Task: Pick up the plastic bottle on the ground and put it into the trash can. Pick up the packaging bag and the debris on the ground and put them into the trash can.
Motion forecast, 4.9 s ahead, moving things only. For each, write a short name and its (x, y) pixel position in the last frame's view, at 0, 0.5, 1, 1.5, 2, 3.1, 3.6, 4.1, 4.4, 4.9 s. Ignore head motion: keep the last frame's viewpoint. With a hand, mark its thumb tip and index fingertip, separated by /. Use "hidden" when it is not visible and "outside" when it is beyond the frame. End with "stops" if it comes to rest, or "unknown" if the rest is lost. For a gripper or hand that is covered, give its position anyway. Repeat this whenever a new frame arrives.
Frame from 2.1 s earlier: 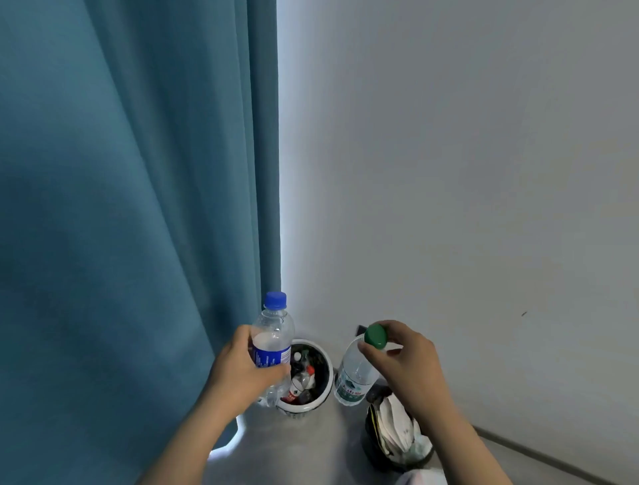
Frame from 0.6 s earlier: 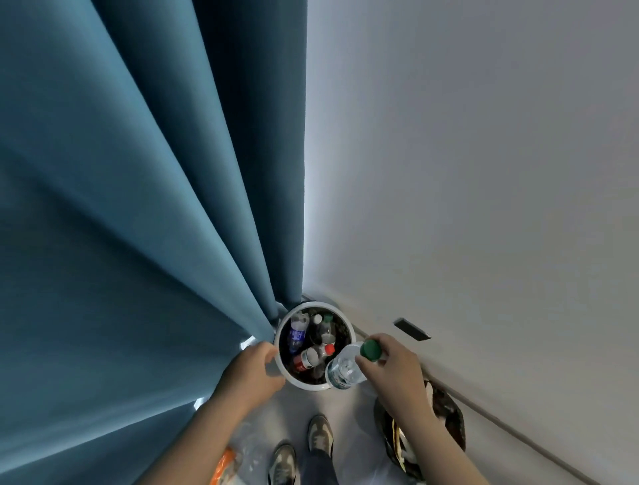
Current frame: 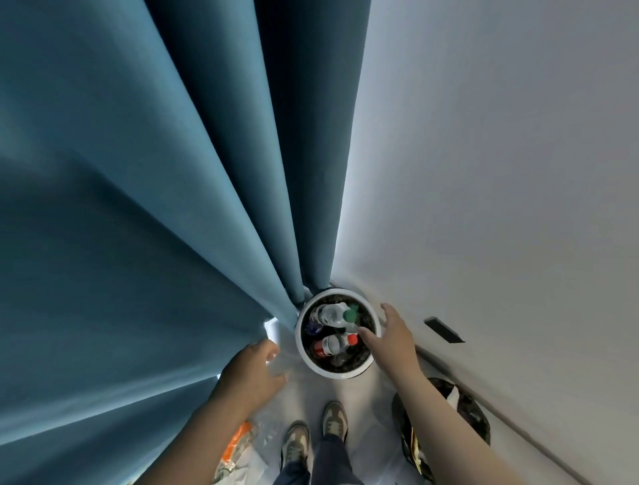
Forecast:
left hand: (284, 370)/(277, 347) (296, 354)/(289, 331) (297, 358)/(285, 336) (217, 425)/(204, 396) outside outside unknown
right hand: (363, 327)/(374, 306) (379, 339)/(389, 319) (372, 341)/(380, 320) (301, 383)/(294, 353) outside outside outside outside outside outside

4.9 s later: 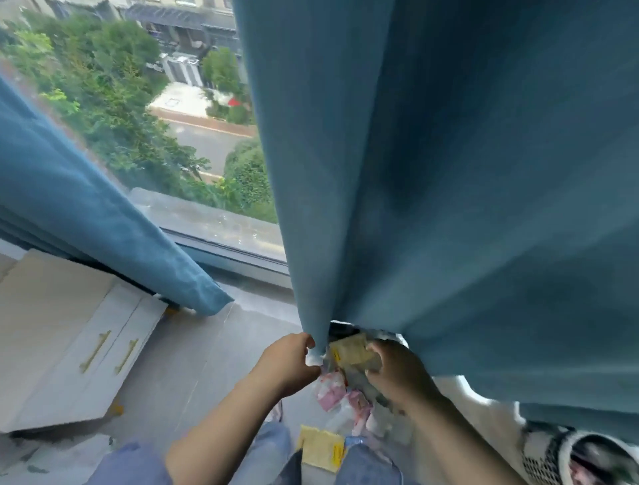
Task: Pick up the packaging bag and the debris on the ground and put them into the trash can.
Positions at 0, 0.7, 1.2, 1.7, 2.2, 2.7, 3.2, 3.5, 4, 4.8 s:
yellow WAITU packaging bag: (352, 351) (352, 351) (352, 351) (352, 351) (352, 351) (352, 351) (350, 350) (349, 347) (341, 340) (334, 342)
bunch of pink wrapper, white card and clear bag: (358, 406) (358, 406) (358, 406) (358, 406) (358, 406) (358, 406) (357, 394) (356, 395) (363, 390) (360, 389)
left hand: (320, 359)/(314, 336) (337, 387)/(342, 369) (336, 399)/(347, 387) (316, 381)/(320, 375) (342, 361)/(348, 354) (336, 348)/(341, 335) (341, 352)/(341, 348) (339, 347)/(340, 346) (334, 340)/(333, 341) (327, 345)/(326, 342)
right hand: (365, 364)/(367, 343) (378, 436)/(389, 422) (364, 461)/(378, 451) (334, 425)/(344, 423) (342, 396)/(345, 395) (345, 398)/(352, 396) (339, 397)/(363, 389) (340, 395)/(366, 390) (350, 400)/(360, 392) (356, 402)/(360, 397)

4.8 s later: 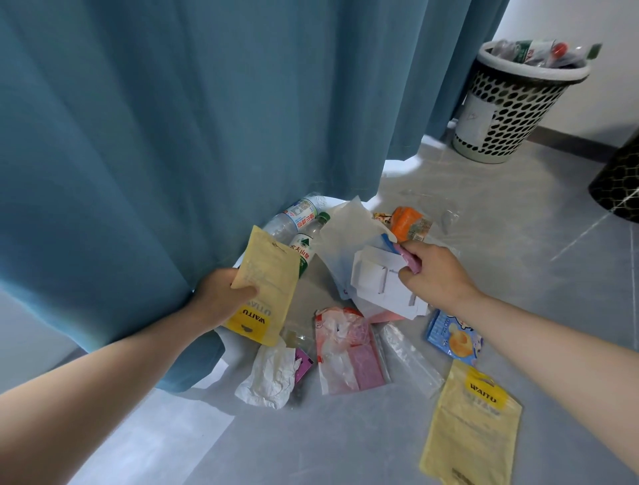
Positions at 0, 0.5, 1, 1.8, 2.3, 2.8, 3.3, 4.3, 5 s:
yellow WAITU packaging bag: (264, 286) (277, 344) (299, 372) (302, 372) (304, 341) (346, 237) outside hidden hidden
bunch of pink wrapper, white card and clear bag: (374, 268) (376, 266) (383, 271) (388, 276) (394, 266) (449, 219) outside hidden hidden
left hand: (259, 287)/(252, 296) (269, 340)/(271, 338) (299, 376)/(267, 334) (307, 377)/(275, 345) (306, 344)/(299, 330) (367, 229)/(353, 214) unknown
right hand: (405, 268)/(394, 257) (406, 267)/(395, 252) (412, 273)/(399, 254) (415, 277)/(405, 260) (423, 270)/(416, 262) (496, 230)/(481, 202) unknown

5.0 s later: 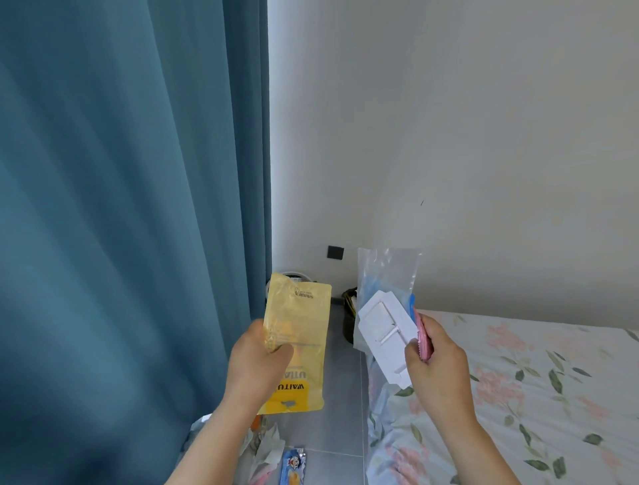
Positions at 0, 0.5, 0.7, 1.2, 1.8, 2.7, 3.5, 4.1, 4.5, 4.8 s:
yellow WAITU packaging bag: (296, 343) (329, 276) (349, 251) (355, 229) (360, 227) (356, 270) (353, 287) (359, 285) (364, 299) (370, 306)
bunch of pink wrapper, white card and clear bag: (389, 322) (407, 256) (418, 231) (412, 208) (399, 206) (381, 253) (370, 278) stops
left hand: (283, 337)/(286, 332) (322, 272)/(324, 266) (343, 246)/(345, 241) (351, 223)/(351, 221) (357, 219)/(356, 218) (354, 265)/(353, 262) (352, 282)/(350, 279) (357, 280)/(354, 277) (365, 292)/(360, 291) (361, 300)/(357, 298)
right hand: (414, 347)/(408, 314) (424, 280)/(418, 263) (432, 254)/(426, 237) (423, 232)/(417, 220) (408, 232)/(404, 227) (387, 278)/(384, 275) (369, 302)/(368, 299) (370, 301)/(373, 299) (380, 302)/(380, 301) (379, 304)/(380, 304)

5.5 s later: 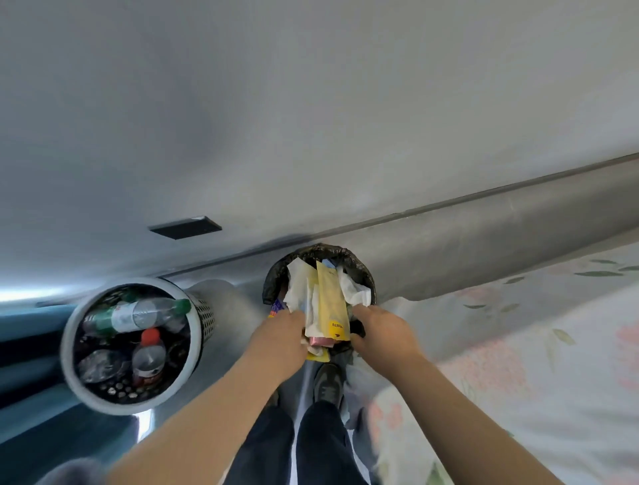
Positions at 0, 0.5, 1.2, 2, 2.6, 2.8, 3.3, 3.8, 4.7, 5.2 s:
left hand: (300, 337)/(302, 332) (190, 450)/(193, 383) unknown
right hand: (352, 329)/(352, 318) (265, 420)/(262, 342) unknown

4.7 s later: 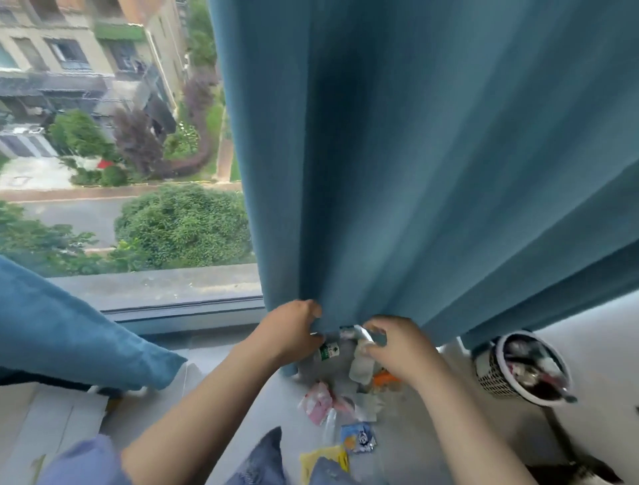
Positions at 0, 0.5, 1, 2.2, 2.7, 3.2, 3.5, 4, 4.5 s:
pink and red translucent packaging bag: (316, 402) (316, 402) (316, 402) (316, 402) (316, 402) (319, 405) (317, 406) (313, 409) (319, 416)
yellow WAITU packaging bag: (324, 464) (324, 464) (324, 464) (324, 464) (324, 464) (323, 473) (320, 473) (319, 467) (350, 450)
left hand: (320, 330)/(319, 310) (387, 386)/(387, 377) (368, 403)/(367, 393) (325, 408)/(331, 402) (319, 402)/(333, 394) (312, 403)/(333, 386) (314, 403)/(333, 386) (313, 401)/(320, 394) (322, 408)/(320, 400)
right hand: (365, 344)/(363, 331) (428, 437)/(430, 421) outside/(406, 474) (336, 437)/(346, 430) (336, 451)/(347, 443) (327, 457)/(349, 448) (329, 455)/(348, 451) (332, 454)/(338, 455) (357, 443)/(364, 449)

